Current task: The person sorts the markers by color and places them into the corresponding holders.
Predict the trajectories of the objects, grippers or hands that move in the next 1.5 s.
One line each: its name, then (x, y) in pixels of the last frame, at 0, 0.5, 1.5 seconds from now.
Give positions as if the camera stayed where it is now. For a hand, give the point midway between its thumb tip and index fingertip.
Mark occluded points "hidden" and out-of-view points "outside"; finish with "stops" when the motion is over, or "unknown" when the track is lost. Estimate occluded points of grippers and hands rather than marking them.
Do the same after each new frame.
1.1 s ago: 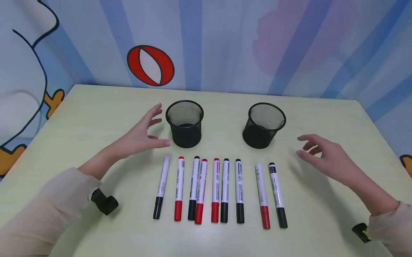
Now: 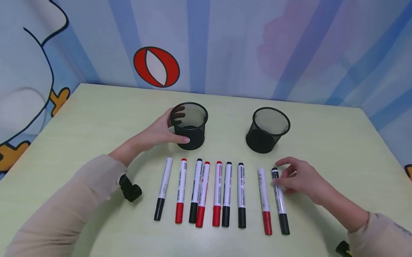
white marker with black cap: (280, 200) (284, 201) (293, 163)
right hand: (267, 170) (269, 172) (279, 131)

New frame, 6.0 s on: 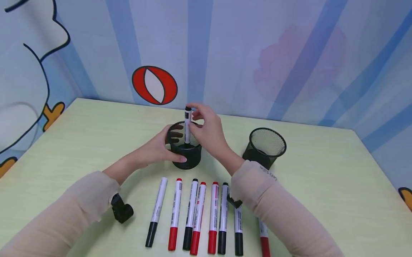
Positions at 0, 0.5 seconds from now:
right hand: (189, 116) (198, 110)

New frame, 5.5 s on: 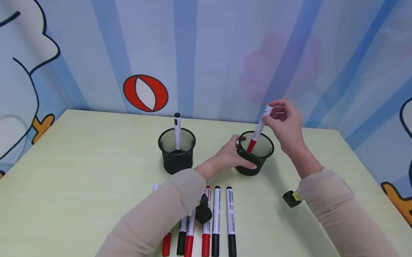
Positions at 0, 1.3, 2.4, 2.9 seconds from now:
white marker with red cap: (259, 130) (253, 137) stops
left hand: (247, 150) (246, 150) (239, 144) (232, 135)
right hand: (260, 112) (251, 124) (259, 121) (265, 128)

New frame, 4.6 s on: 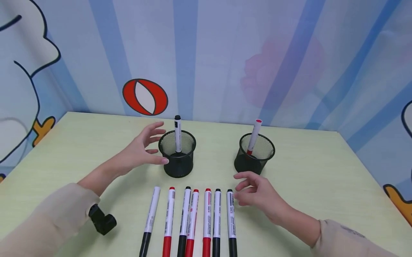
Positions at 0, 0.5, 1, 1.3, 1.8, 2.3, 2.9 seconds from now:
white marker with black cap: (232, 225) (232, 225) (232, 225) (232, 224) (238, 225) (237, 217) (234, 193)
left hand: (169, 139) (174, 146) stops
right hand: (231, 181) (227, 185) (224, 190) (224, 192) (226, 194) (227, 185) (229, 164)

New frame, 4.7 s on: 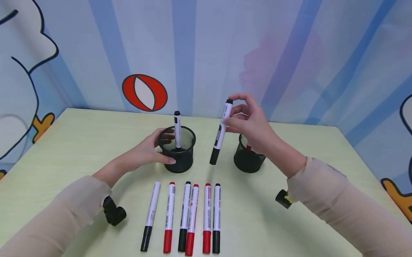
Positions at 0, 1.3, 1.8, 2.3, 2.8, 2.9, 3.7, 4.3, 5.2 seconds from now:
white marker with black cap: (221, 132) (208, 114) (199, 112) (191, 119) (188, 127) (187, 130) (186, 136) stops
right hand: (225, 111) (211, 98) (203, 94) (195, 104) (189, 113) (188, 115) (186, 123) (186, 125) (187, 121)

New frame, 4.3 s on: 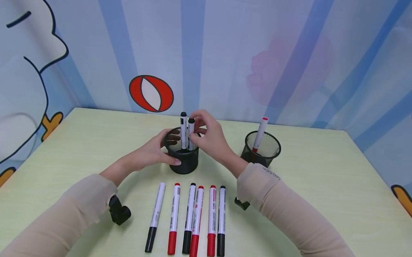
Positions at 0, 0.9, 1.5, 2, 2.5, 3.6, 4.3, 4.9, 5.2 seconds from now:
right hand: (192, 126) (194, 122) (203, 115) (211, 117) (219, 121) (222, 156) (223, 173) (222, 184) (219, 185)

